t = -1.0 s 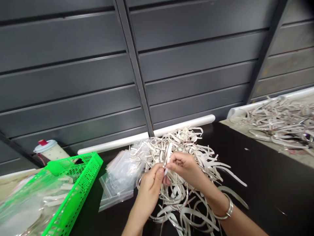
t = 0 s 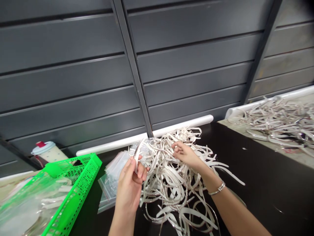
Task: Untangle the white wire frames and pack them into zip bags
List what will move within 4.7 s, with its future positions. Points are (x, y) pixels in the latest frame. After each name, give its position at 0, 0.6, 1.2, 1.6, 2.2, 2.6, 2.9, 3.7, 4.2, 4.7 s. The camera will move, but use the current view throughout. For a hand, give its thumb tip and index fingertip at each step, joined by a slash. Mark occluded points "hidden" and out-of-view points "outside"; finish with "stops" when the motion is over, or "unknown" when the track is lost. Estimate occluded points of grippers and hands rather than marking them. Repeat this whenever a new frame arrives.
bunch of white wire frames: (137, 157) (151, 155) (156, 165) (158, 161) (155, 158) (157, 158) (126, 154) (136, 156) (143, 162) (153, 168)
white wire frame: (175, 149) (166, 148) (168, 163) (168, 161) hidden hidden hidden hidden hidden hidden
white wire frame: hidden hidden hidden hidden hidden hidden (167, 153) (164, 151) (159, 173) (165, 165)
left hand: (138, 159)/(142, 159) (152, 163)/(158, 159) (163, 172)/(162, 174) (165, 173)/(162, 175) (156, 168)/(162, 163) (159, 168)/(164, 166) (130, 163)/(139, 163) (141, 161)/(146, 160) (149, 171)/(151, 176) (163, 182)/(162, 190)
right hand: (174, 154)/(172, 149) (171, 159)/(172, 150) (177, 162)/(170, 161) (169, 159)/(170, 167) (159, 176)/(162, 188) (158, 174)/(162, 184) (168, 154)/(164, 152) (166, 165)/(166, 172) (168, 170)/(161, 182) (165, 180)/(167, 175)

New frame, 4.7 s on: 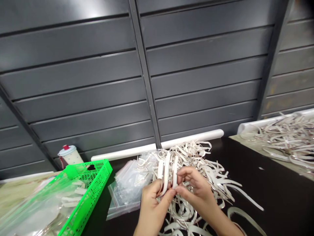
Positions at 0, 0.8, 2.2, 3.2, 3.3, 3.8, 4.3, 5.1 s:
bunch of white wire frames: (164, 174) (170, 175) (168, 173) (160, 164) (162, 165) (173, 171) (173, 172) (146, 162)
left hand: (173, 188)/(172, 195) (174, 187)/(169, 201) (171, 181)/(168, 192) (159, 173)/(168, 171) (162, 175)/(170, 174) (180, 187)/(181, 194) (179, 188)/(180, 197) (152, 170)/(158, 173)

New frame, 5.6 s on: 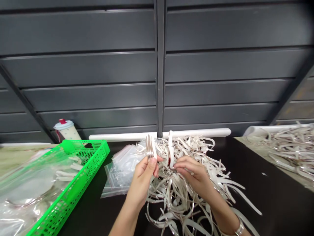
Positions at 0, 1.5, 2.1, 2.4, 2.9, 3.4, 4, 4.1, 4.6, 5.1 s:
bunch of white wire frames: (151, 149) (156, 168) (178, 166) (180, 164) (179, 165) (178, 163) (189, 188) (189, 183) (245, 173) (258, 182)
white wire frame: (171, 151) (166, 171) hidden hidden hidden hidden hidden hidden hidden hidden
left hand: (155, 157)/(162, 162) (146, 155)/(152, 152) (181, 183)/(178, 195) (183, 183)/(184, 192) (180, 184)/(173, 194) (183, 178)/(184, 186) (193, 198)/(198, 199) (177, 178)/(183, 178) (136, 172)/(134, 165) (130, 170)/(128, 166)
right hand: (178, 168)/(172, 169) (176, 169)/(171, 171) (177, 177)/(177, 183) (180, 174)/(180, 183) (180, 175)/(177, 180) (170, 186)/(166, 179) (170, 230)/(166, 229) (171, 213)/(172, 217) (222, 180)/(216, 190) (236, 188)/(222, 196)

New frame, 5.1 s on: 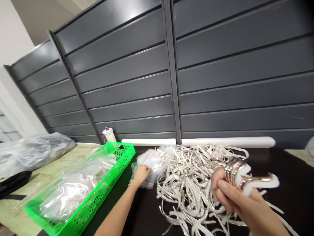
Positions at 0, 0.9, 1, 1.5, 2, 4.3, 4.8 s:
bunch of white wire frames: (243, 178) (224, 168) (214, 163) (205, 162) (203, 161) hidden (195, 190)
clear zip bag: (150, 167) (159, 138) (171, 150) (179, 160) (176, 160) (182, 182) (200, 197)
left hand: (150, 168)/(149, 166) (149, 144)/(151, 146) (162, 155)/(163, 157) (180, 176)/(184, 180) (187, 185)/(183, 179) (199, 209)/(204, 218) (196, 212)/(197, 184)
right hand: (217, 179)/(213, 188) (201, 164)/(196, 167) (197, 160)/(192, 164) (188, 160)/(192, 171) (182, 168)/(188, 174) unknown

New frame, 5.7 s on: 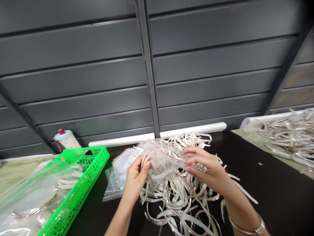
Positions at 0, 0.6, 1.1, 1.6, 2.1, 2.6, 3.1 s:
bunch of white wire frames: (159, 170) (171, 185) (179, 168) (160, 178) (164, 172) (171, 175) (175, 179)
clear zip bag: (163, 162) (179, 169) (181, 158) (160, 174) (165, 168) (171, 172) (175, 176)
left hand: (148, 161)/(150, 165) (154, 169)/(154, 178) (144, 160)/(145, 167) (152, 171)/(151, 159) (155, 179)/(150, 178) (159, 166)/(154, 163) (166, 178)/(164, 168)
right hand: (185, 168)/(186, 168) (209, 154)/(212, 143) (187, 148)/(186, 152) (170, 177)/(166, 180) (175, 167)/(173, 172) (189, 177)/(189, 183) (184, 168)/(180, 164)

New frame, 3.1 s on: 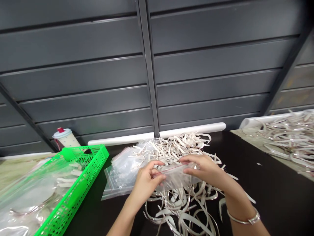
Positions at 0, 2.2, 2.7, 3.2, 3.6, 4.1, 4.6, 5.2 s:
bunch of white wire frames: (174, 178) (69, 187) outside hidden hidden hidden hidden hidden
clear zip bag: (174, 176) (61, 181) outside outside outside hidden hidden hidden
left hand: (165, 177)/(163, 167) (52, 173)/(61, 172) outside outside (131, 175)/(135, 172) (171, 186)/(173, 169) (155, 160)/(156, 155) (143, 156)/(146, 151)

